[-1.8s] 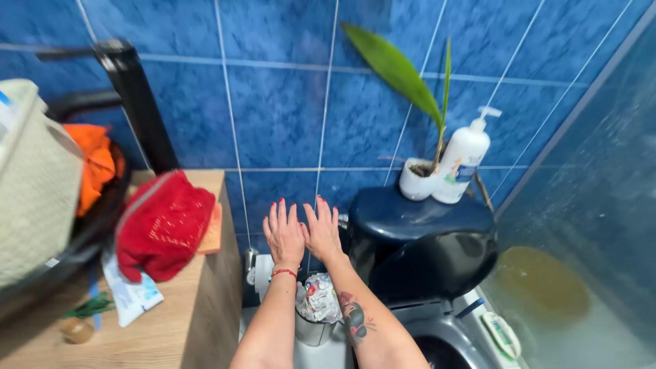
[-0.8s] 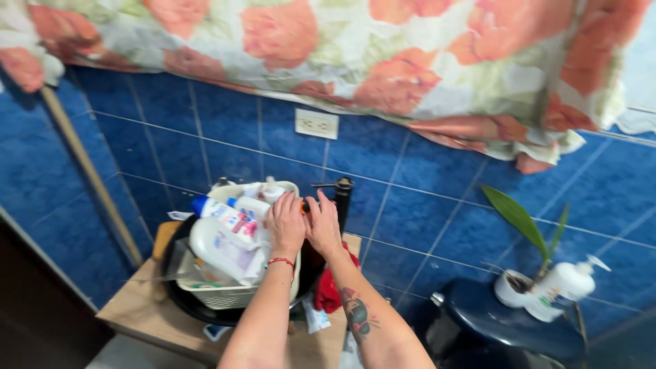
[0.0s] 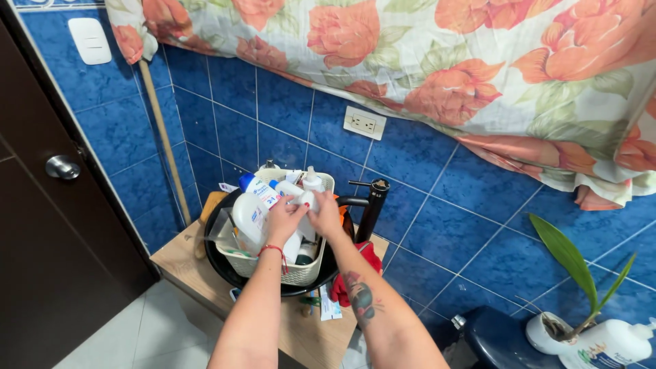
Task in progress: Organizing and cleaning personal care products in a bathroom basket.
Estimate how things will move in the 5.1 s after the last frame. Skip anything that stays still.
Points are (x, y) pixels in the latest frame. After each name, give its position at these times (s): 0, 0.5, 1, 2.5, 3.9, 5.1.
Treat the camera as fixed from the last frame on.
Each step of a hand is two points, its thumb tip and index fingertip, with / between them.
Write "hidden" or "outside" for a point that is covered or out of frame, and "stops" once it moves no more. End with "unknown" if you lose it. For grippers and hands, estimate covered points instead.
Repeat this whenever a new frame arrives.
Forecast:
small white bottle: (304, 200) (335, 173) (332, 166) (335, 178) (338, 207) (338, 207)
white tube-shaped container: hidden (319, 194) (311, 200) (318, 180) (315, 225) (315, 225)
left hand: (305, 206)/(295, 197) (327, 180)/(305, 158) (317, 174)/(312, 163) (315, 171)/(312, 165) (513, 227)/(519, 219) (465, 249)/(473, 245)
right hand: (309, 210)/(311, 190) (332, 186)/(331, 162) (329, 177)/(327, 159) (334, 190)/(331, 177) (529, 216)/(508, 228) (477, 245)/(483, 244)

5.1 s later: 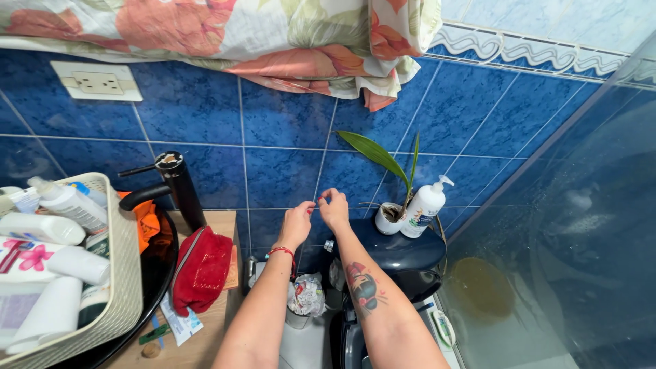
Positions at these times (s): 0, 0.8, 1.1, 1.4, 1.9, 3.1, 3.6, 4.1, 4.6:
small white bottle: (79, 264) (85, 285) (88, 292) (77, 299) (15, 284) (71, 273) (77, 211) (142, 189) (256, 184)
white tube-shaped container: (49, 311) hidden hidden hidden hidden (2, 254) (47, 232) (112, 182) (241, 176)
left hand: (307, 211)/(313, 203) (138, 263)/(137, 249) (90, 311)/(90, 296) (71, 318)/(75, 302) (38, 288)/(45, 278) outside/(2, 235) (45, 226)/(47, 215) (125, 188)/(125, 170) (245, 191)/(239, 171)
right hand: (320, 198)/(325, 194) (144, 239)/(145, 236) (108, 286)/(103, 263) (103, 301)/(103, 261) (44, 291)/(50, 254) (110, 274)/(83, 252) (97, 201)/(69, 194) (145, 200)/(135, 175) (254, 200)/(248, 178)

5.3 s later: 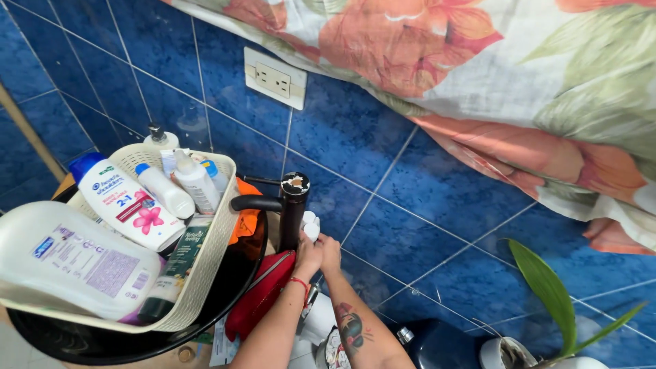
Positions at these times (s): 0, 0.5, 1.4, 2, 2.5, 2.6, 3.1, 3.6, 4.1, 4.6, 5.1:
small white bottle: (312, 232) (304, 232) (325, 242) stops
left hand: (320, 239)/(301, 225) (320, 252)/(312, 236) (56, 289)/(69, 278) outside outside outside outside outside (153, 355)/(152, 349) outside outside
right hand: (315, 241)/(313, 235) (313, 244)/(322, 230) (106, 253)/(102, 230) (38, 277)/(61, 242) outside outside outside outside outside outside outside

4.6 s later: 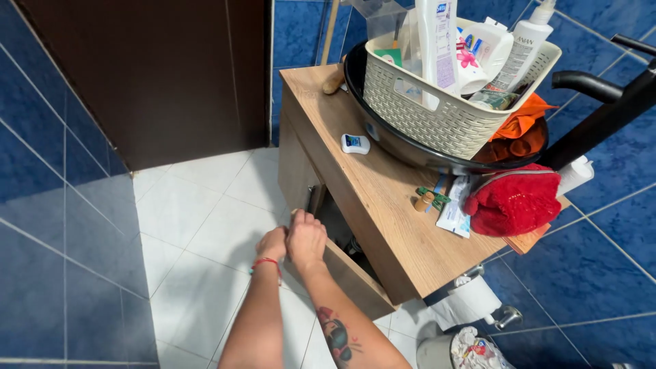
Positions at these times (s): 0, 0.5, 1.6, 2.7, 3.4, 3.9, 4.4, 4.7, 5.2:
wooden cabinet door: (346, 273) (336, 283) (341, 332) stops
pink and white packet: hidden hidden hidden hidden (322, 245) (301, 217) (320, 180) (390, 183) (403, 194)
left hand: (289, 235)/(288, 234) (284, 225)/(282, 226) (296, 252)/(298, 234) (303, 266)/(306, 240) (298, 269)/(303, 243) (287, 254)/(289, 217) (332, 244)/(322, 183) (408, 267)/(386, 196) (403, 305)/(388, 234)
right hand: (292, 224)/(301, 214) (288, 233)/(290, 235) (307, 260)/(311, 243) (321, 259)/(319, 250) (313, 256)/(319, 248) (303, 248)/(294, 233) (337, 233)/(329, 203) (398, 206)/(394, 194) (417, 246)/(408, 212)

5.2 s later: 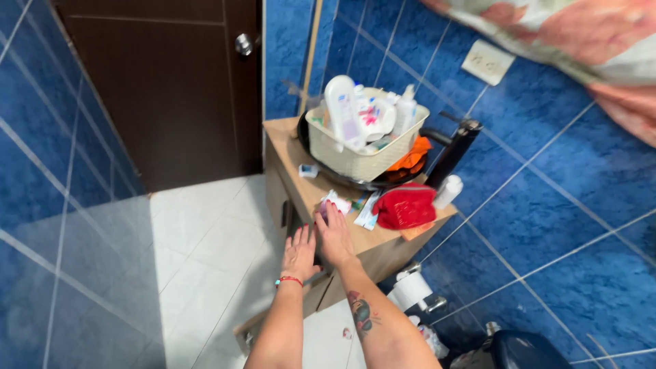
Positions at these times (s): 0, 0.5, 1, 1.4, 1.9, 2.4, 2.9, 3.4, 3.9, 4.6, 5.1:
white shampoo bottle with blue cap: (368, 113) (368, 113) (368, 113) (368, 113) (368, 113) (368, 113) (368, 113) (368, 113) (368, 113) (368, 113) (337, 65)
wooden cabinet door: (297, 306) (285, 304) (285, 283) (299, 253) (303, 260) (306, 271) stops
pink and white packet: (334, 205) (339, 212) (339, 212) (339, 212) (339, 212) (334, 202) (332, 211) (328, 130) (355, 97) (364, 117) (370, 113)
left hand: (320, 271)/(312, 227) (280, 294)/(281, 293) (282, 274)/(269, 258) (289, 263)/(284, 243) (290, 231)/(292, 208) (319, 212)/(321, 187) (312, 224)/(321, 199) (305, 133)/(315, 106) (332, 93)/(343, 72) (346, 66)/(356, 44) (361, 77)/(367, 48)
right hand: (323, 232)/(317, 211) (289, 294)/(282, 275) (290, 289)/(282, 266) (296, 268)/(292, 245) (297, 240)/(295, 210) (338, 213)/(336, 191) (342, 218)/(338, 206) (336, 131)/(330, 116) (361, 85)/(361, 64) (368, 81)/(369, 81) (359, 84)/(368, 77)

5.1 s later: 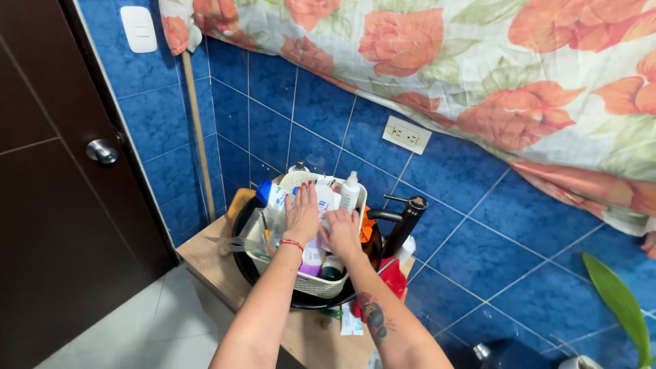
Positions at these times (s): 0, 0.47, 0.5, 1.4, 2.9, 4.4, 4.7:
white shampoo bottle with blue cap: (277, 197) (280, 204) (279, 203) (287, 213) (301, 218) stops
pink and white packet: (327, 228) (332, 241) (334, 240) (253, 197) (251, 260) (309, 301) (374, 309)
clear plastic pouch with green label: (256, 238) (256, 238) (256, 238) (256, 238) (350, 267) outside outside
left hand: (313, 210)/(308, 182) (296, 221)/(301, 207) (294, 222)/(301, 208) (259, 216)/(231, 192) (295, 296)/(242, 297) (362, 354)/(318, 340) outside/(406, 353)
right hand: (320, 228)/(326, 216) (328, 240)/(333, 225) (330, 243)/(334, 228) (278, 208)/(271, 189) (365, 280)/(377, 267) (411, 348)/(401, 325) outside/(441, 347)

